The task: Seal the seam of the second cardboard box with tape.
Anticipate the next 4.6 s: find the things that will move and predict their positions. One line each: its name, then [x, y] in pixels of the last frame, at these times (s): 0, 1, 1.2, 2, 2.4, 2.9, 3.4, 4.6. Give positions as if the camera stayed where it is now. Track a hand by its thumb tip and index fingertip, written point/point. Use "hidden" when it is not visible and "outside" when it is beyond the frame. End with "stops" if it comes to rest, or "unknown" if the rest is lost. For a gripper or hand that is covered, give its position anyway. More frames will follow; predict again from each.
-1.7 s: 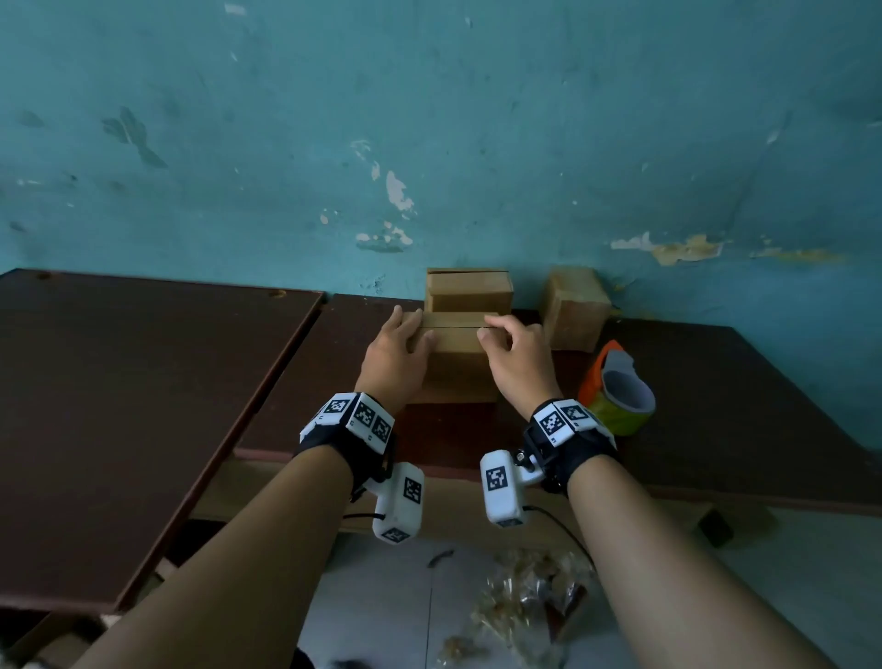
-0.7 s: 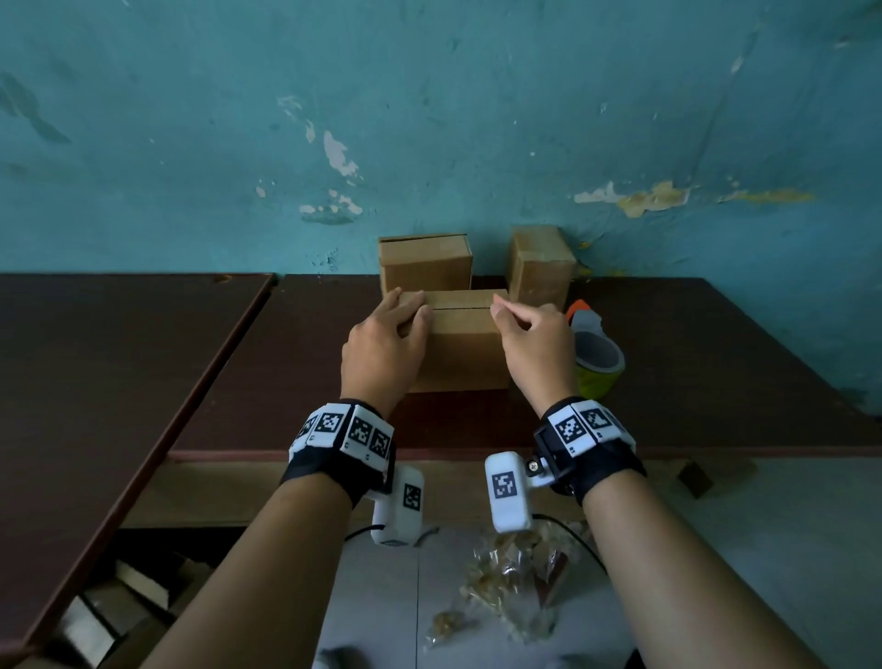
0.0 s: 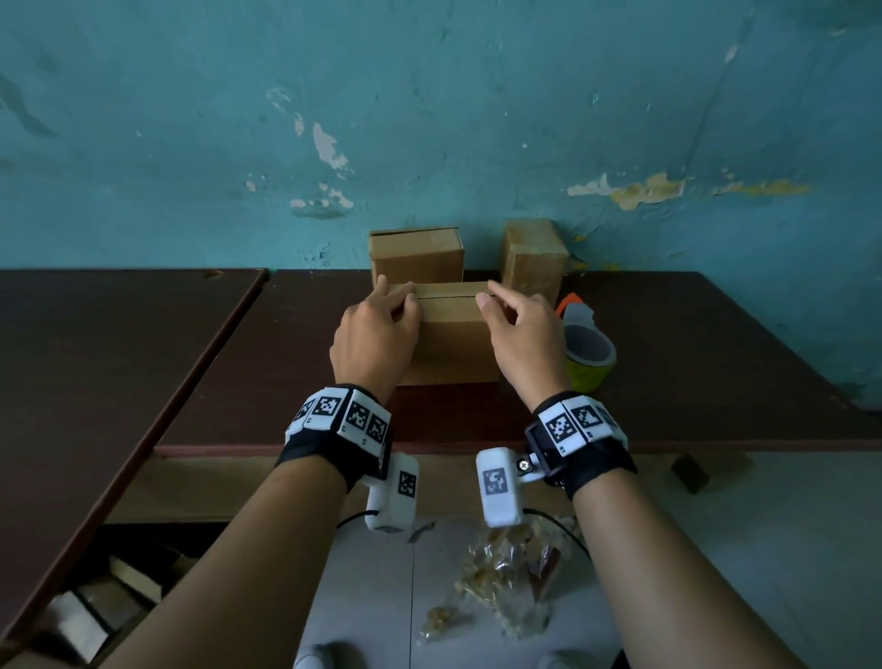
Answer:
orange tape dispenser with tape roll: [584, 345] [579, 328] [580, 294] [487, 232] [438, 230] [427, 241] [428, 246] [459, 254]
left hand: [411, 295]/[414, 281] [499, 286]/[490, 270] [503, 281]/[490, 262] [393, 204]/[416, 213] [348, 218]/[360, 222] [342, 241]/[351, 243] [345, 264]/[361, 264] [344, 284]/[346, 283]
right hand: [488, 292]/[493, 276] [551, 333]/[569, 350] [561, 305]/[580, 318] [504, 222]/[511, 243] [430, 205]/[457, 234] [412, 213]/[442, 239] [416, 217]/[445, 244] [437, 226]/[472, 248]

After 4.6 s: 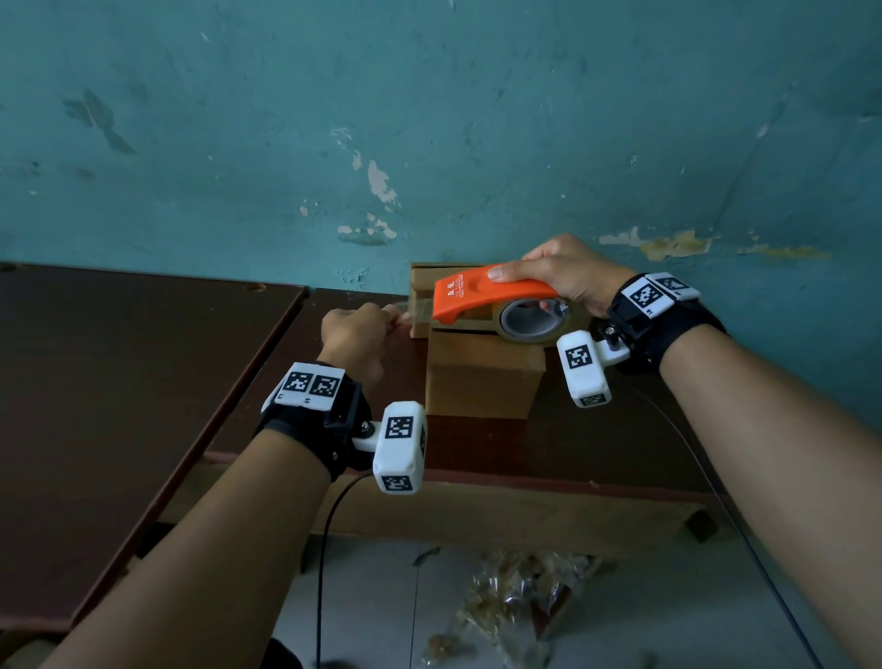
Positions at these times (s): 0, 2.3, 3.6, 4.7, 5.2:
orange tape dispenser with tape roll: [504, 298] [492, 313] [496, 312] [515, 309] [531, 312]
left hand: [393, 315]/[396, 314] [414, 365]/[416, 361] [476, 339]/[447, 301] [454, 337]/[439, 304] [454, 337]/[441, 305]
right hand: [489, 273]/[516, 293] [469, 283]/[512, 292] [475, 286]/[505, 312] [497, 283]/[530, 302] [518, 285]/[543, 308]

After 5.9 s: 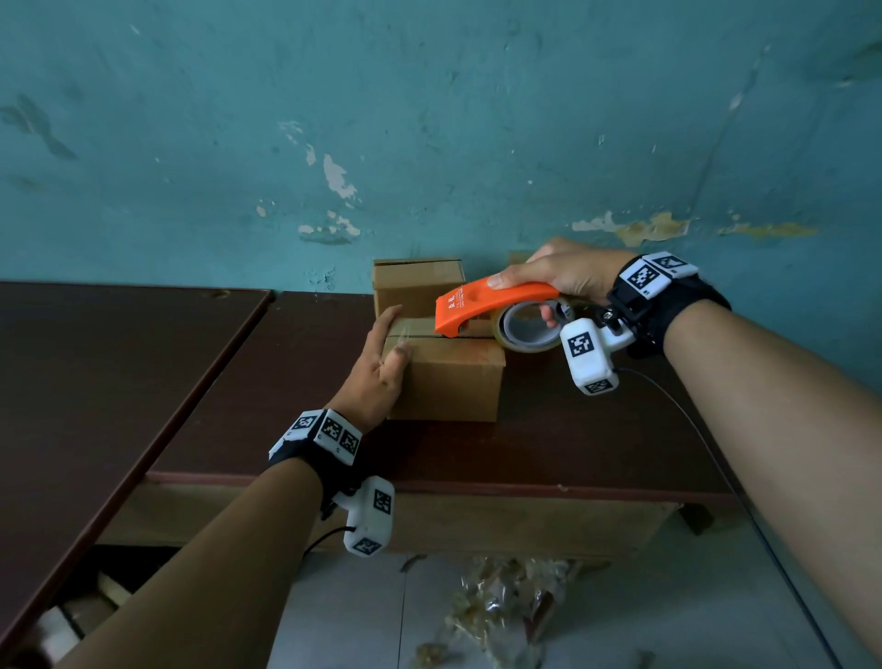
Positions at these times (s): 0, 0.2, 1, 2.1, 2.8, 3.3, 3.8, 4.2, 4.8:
orange tape dispenser with tape roll: [506, 308] [506, 308] [555, 307] [566, 311] [607, 318] [605, 331] [612, 334] [603, 346] [577, 364]
right hand: [490, 280]/[520, 303] [492, 280]/[521, 301] [537, 280]/[566, 302] [552, 283]/[577, 306] [594, 291]/[618, 316] [591, 304]/[615, 329] [596, 310]/[613, 335] [589, 321]/[607, 347] [561, 336]/[583, 364]

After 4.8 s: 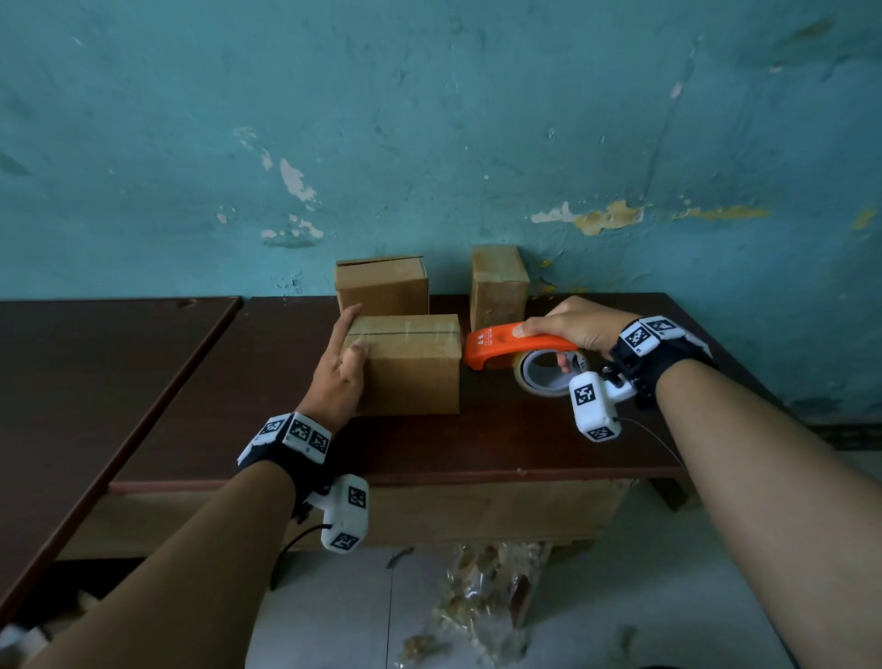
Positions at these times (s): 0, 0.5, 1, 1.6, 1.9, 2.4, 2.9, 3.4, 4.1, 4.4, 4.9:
brown cardboard box: [405, 364] [406, 365] [404, 364] [405, 365] [404, 365] [406, 365] [401, 366] [390, 347] [389, 355] stops
orange tape dispenser with tape roll: [531, 352] [525, 356] [528, 373] [563, 347] [533, 349] [531, 344] [537, 359] stops
left hand: [359, 341]/[364, 303] [361, 340]/[365, 302] [362, 341]/[364, 303] [361, 341]/[361, 305] [361, 341]/[361, 305] [360, 338]/[361, 305] [364, 332]/[354, 311] [362, 315]/[361, 311] [358, 327]/[361, 329] [332, 326]/[360, 339] [334, 318]/[354, 328]
right hand: [516, 325]/[540, 351] [506, 327]/[536, 351] [518, 352]/[535, 366] [556, 327]/[571, 357] [517, 351]/[531, 351] [494, 330]/[520, 317] [437, 310]/[457, 328] [381, 310]/[430, 317] [390, 329]/[446, 325] [408, 325]/[448, 323] [428, 317]/[442, 330]

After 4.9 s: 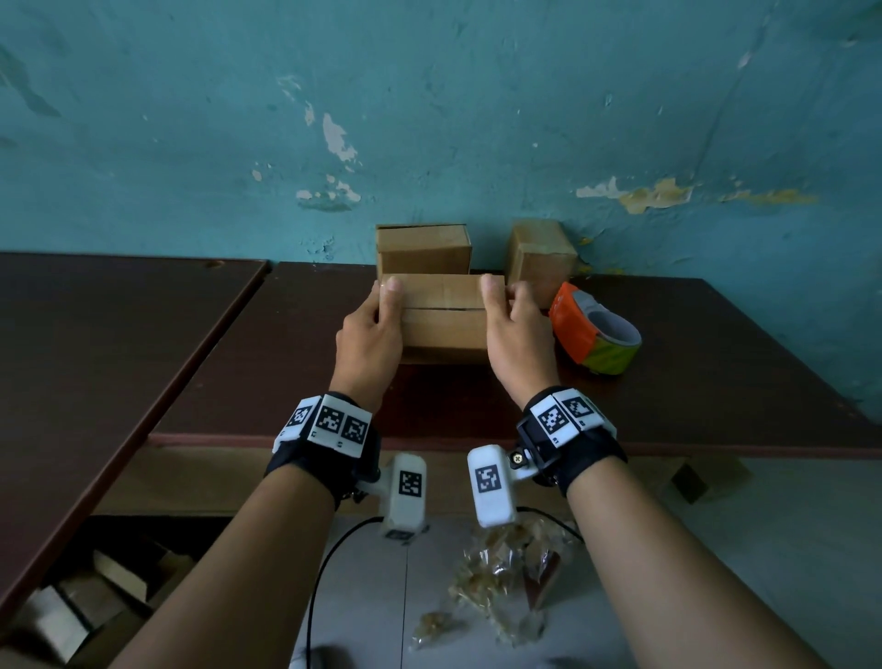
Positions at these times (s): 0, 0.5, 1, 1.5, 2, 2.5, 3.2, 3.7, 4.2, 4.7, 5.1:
orange tape dispenser with tape roll: [594, 330] [594, 330] [594, 330] [594, 330] [594, 330] [594, 330] [594, 330] [595, 326] [587, 323] [525, 269] [512, 262]
left hand: [392, 272]/[404, 288] [385, 275]/[393, 284] [390, 278]/[398, 300] [388, 274]/[387, 298] [442, 288]/[413, 262] [439, 343]/[431, 284] [453, 324]/[433, 280] [481, 299]/[462, 269] [502, 303]/[484, 266] [479, 322]/[476, 300] [396, 227]/[414, 240]
right hand: [487, 277]/[495, 296] [489, 281]/[499, 289] [493, 286]/[480, 311] [501, 299]/[499, 285] [466, 313]/[463, 286] [452, 329]/[458, 298] [465, 315]/[465, 290] [541, 306]/[555, 283] [570, 328]/[588, 331] [545, 268]/[550, 286] [546, 247]/[542, 273]

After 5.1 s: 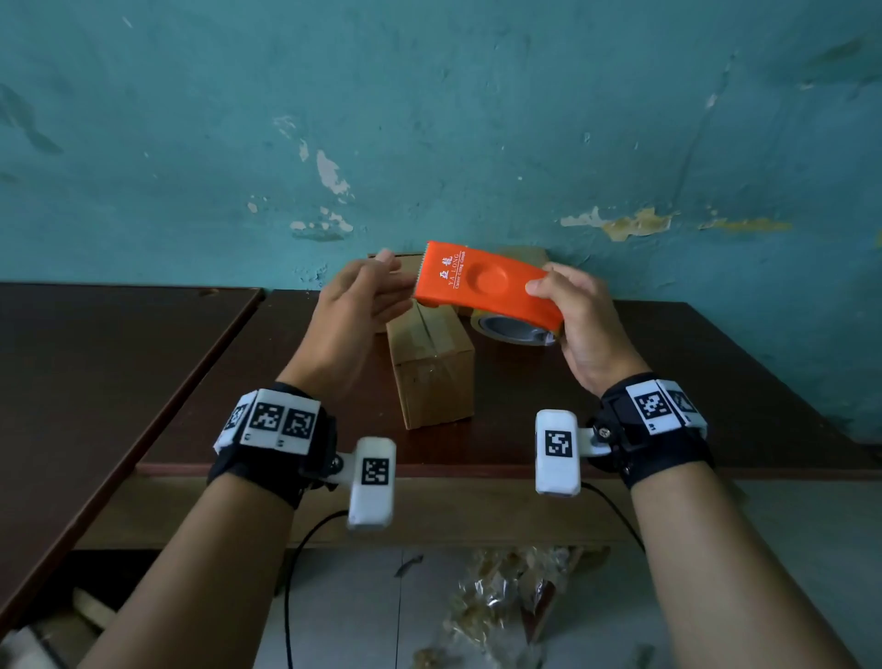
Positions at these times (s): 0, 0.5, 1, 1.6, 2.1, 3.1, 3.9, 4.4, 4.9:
orange tape dispenser with tape roll: [495, 291] [484, 300] [487, 306] [491, 312] [500, 315] [521, 325] [532, 330] [535, 328] [540, 330]
left hand: [384, 258]/[402, 270] [399, 296]/[407, 286] [407, 308]/[410, 292] [409, 308]/[393, 290] [416, 313]/[387, 294] [398, 322]/[369, 300] [385, 323]/[358, 301] [381, 325]/[351, 306] [381, 329]/[353, 310]
right hand: [526, 277]/[525, 301] [494, 290]/[505, 293] [497, 295]/[507, 299] [486, 305]/[514, 310] [496, 304]/[514, 311] [522, 313]/[535, 321] [536, 319]/[555, 330] stops

